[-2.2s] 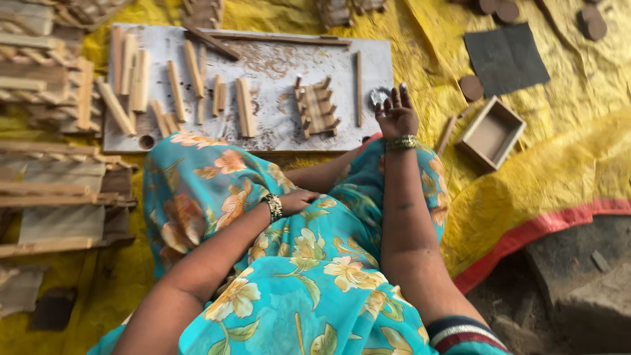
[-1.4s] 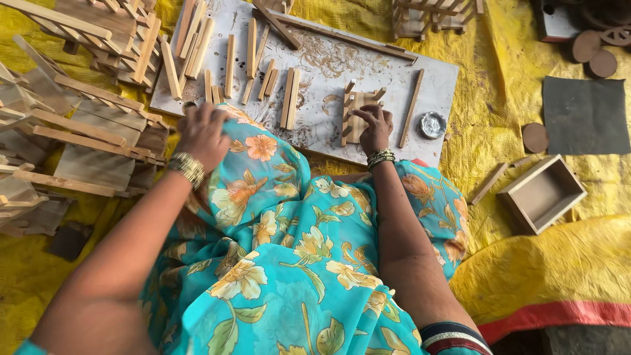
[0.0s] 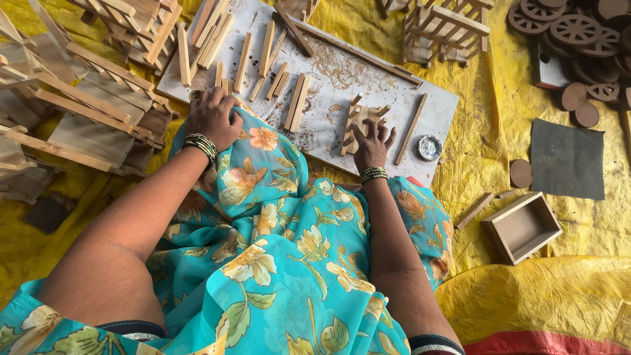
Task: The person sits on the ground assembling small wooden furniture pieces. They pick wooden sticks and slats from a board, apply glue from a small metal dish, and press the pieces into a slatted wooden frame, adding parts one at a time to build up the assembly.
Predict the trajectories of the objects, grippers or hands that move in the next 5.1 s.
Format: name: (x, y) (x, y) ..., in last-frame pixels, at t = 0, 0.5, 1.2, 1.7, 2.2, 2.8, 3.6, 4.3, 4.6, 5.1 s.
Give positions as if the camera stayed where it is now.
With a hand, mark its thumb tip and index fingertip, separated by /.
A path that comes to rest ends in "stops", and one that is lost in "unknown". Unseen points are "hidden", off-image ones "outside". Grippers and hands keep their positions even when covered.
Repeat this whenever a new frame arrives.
left hand: (236, 116)/(234, 107) (233, 117)/(233, 109) (233, 113)/(232, 106) (237, 111)/(236, 104) (237, 110)/(237, 103) (235, 112)/(235, 105) (226, 111)/(222, 106) (217, 117)/(215, 116) stops
right hand: (365, 145)/(352, 122) (368, 140)/(354, 123) (370, 151)/(353, 136) (367, 154)/(349, 133) (365, 154)/(356, 134) (366, 155)/(352, 138) (442, 175)/(445, 155) (402, 168)/(423, 156) (408, 171)/(415, 161) (410, 170)/(422, 161)

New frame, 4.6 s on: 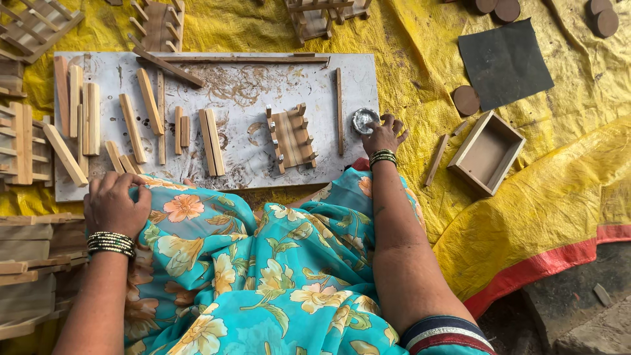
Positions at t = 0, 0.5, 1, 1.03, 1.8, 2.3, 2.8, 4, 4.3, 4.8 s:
left hand: (141, 188)/(140, 190) (139, 186)/(138, 187) (142, 181)/(141, 182) (143, 180)/(141, 180) (154, 162)/(150, 161) stops
right hand: (362, 140)/(365, 127) (363, 139)/(371, 124) (371, 132)/(367, 117) (371, 131)/(368, 115) (360, 130)/(365, 103) (314, 148)/(287, 136) (312, 149)/(289, 147) (314, 144)/(293, 141) (314, 144)/(292, 141) (317, 138)/(297, 134)

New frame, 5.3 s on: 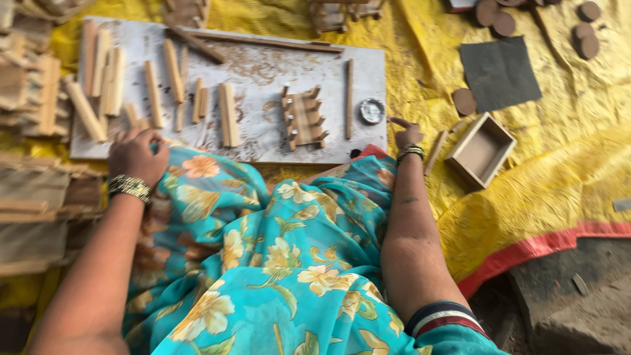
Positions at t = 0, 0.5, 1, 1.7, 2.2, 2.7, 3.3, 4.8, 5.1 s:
light wooden stick: (233, 115) (233, 115) (233, 115) (233, 115) (233, 115) (233, 115) (233, 115) (249, 116) (251, 110)
left hand: (163, 139)/(160, 139) (157, 147)/(155, 150) (159, 142)/(157, 144) (162, 142)/(159, 142) (162, 140)/(159, 140) (164, 133)/(161, 133) (184, 132)/(175, 122) (254, 136)/(246, 131) (268, 122)/(261, 118)
right hand: (402, 132)/(389, 110) (387, 135)/(374, 115) (388, 135)/(377, 127) (399, 131)/(407, 113) (396, 123)/(402, 112) (387, 127)/(399, 109) (371, 118)/(381, 95) (358, 122)/(365, 103) (356, 119)/(366, 99)

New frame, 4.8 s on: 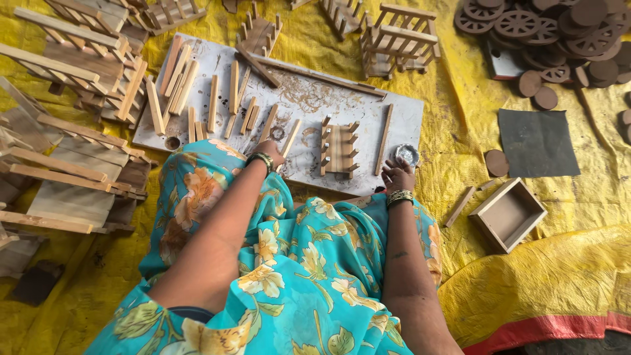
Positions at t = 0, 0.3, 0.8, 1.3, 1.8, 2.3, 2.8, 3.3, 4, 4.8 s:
light wooden stick: (290, 140) (294, 136) (297, 142) (296, 148) (300, 150) (299, 150) (299, 150) (299, 151) (293, 143) (306, 143)
left hand: (289, 159)/(282, 153) (305, 149)/(300, 144) (305, 152)/(312, 151) (316, 162)/(318, 150) (314, 165)/(319, 154) (313, 162)/(318, 152) (311, 163)/(316, 150) (310, 164)/(310, 152) (305, 142)/(303, 142) (314, 147)/(310, 149)
right hand: (389, 164)/(399, 148) (388, 161)/(401, 145) (394, 171)/(405, 145) (383, 164)/(403, 143) (383, 174)/(394, 145) (379, 172)/(387, 142) (377, 168)/(387, 141) (375, 165)/(388, 140) (368, 166)/(383, 144) (351, 176)/(362, 149)

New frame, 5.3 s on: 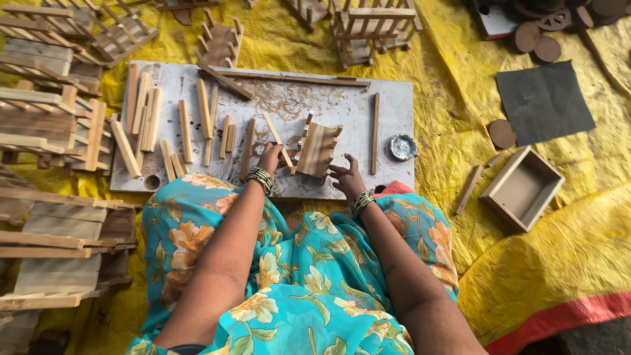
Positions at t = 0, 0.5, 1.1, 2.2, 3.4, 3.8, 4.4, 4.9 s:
light wooden stick: (278, 140) (274, 114) (246, 77) (288, 118) stops
left hand: (287, 134)/(287, 137) (271, 131)/(269, 124) (251, 100)/(247, 98) (276, 132)/(268, 130) (280, 145)/(271, 145) (277, 144)/(271, 143) (282, 145)/(273, 146) (283, 147)/(274, 146)
right hand: (335, 178)/(341, 146) (346, 146)/(356, 119) (351, 132)/(357, 111) (352, 134)/(356, 112) (350, 138)/(350, 119) stops

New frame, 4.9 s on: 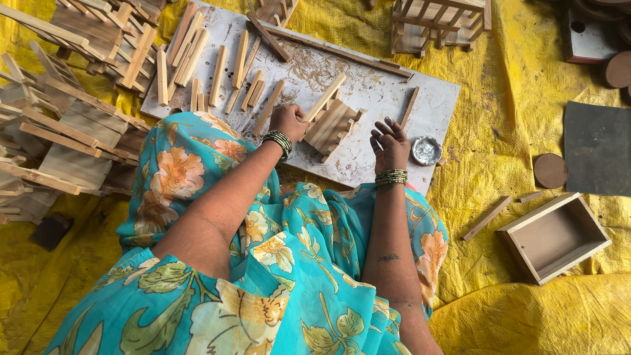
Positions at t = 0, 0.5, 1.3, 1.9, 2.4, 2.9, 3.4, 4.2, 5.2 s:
left hand: (313, 122)/(304, 118) (313, 123)/(305, 118) (310, 123)/(302, 119) (310, 124)/(302, 119) (312, 95)/(308, 93) (298, 92)/(308, 99) (307, 138)/(290, 116) (304, 161)/(292, 118) (294, 93)/(311, 100)
right hand: (380, 134)/(387, 114) (381, 136)/(387, 116) (380, 135)/(386, 115) (380, 137)/(386, 117) (376, 137)/(383, 117) (351, 150)/(363, 127) (351, 150)/(363, 127) (348, 146)/(361, 125) (347, 155)/(358, 127)

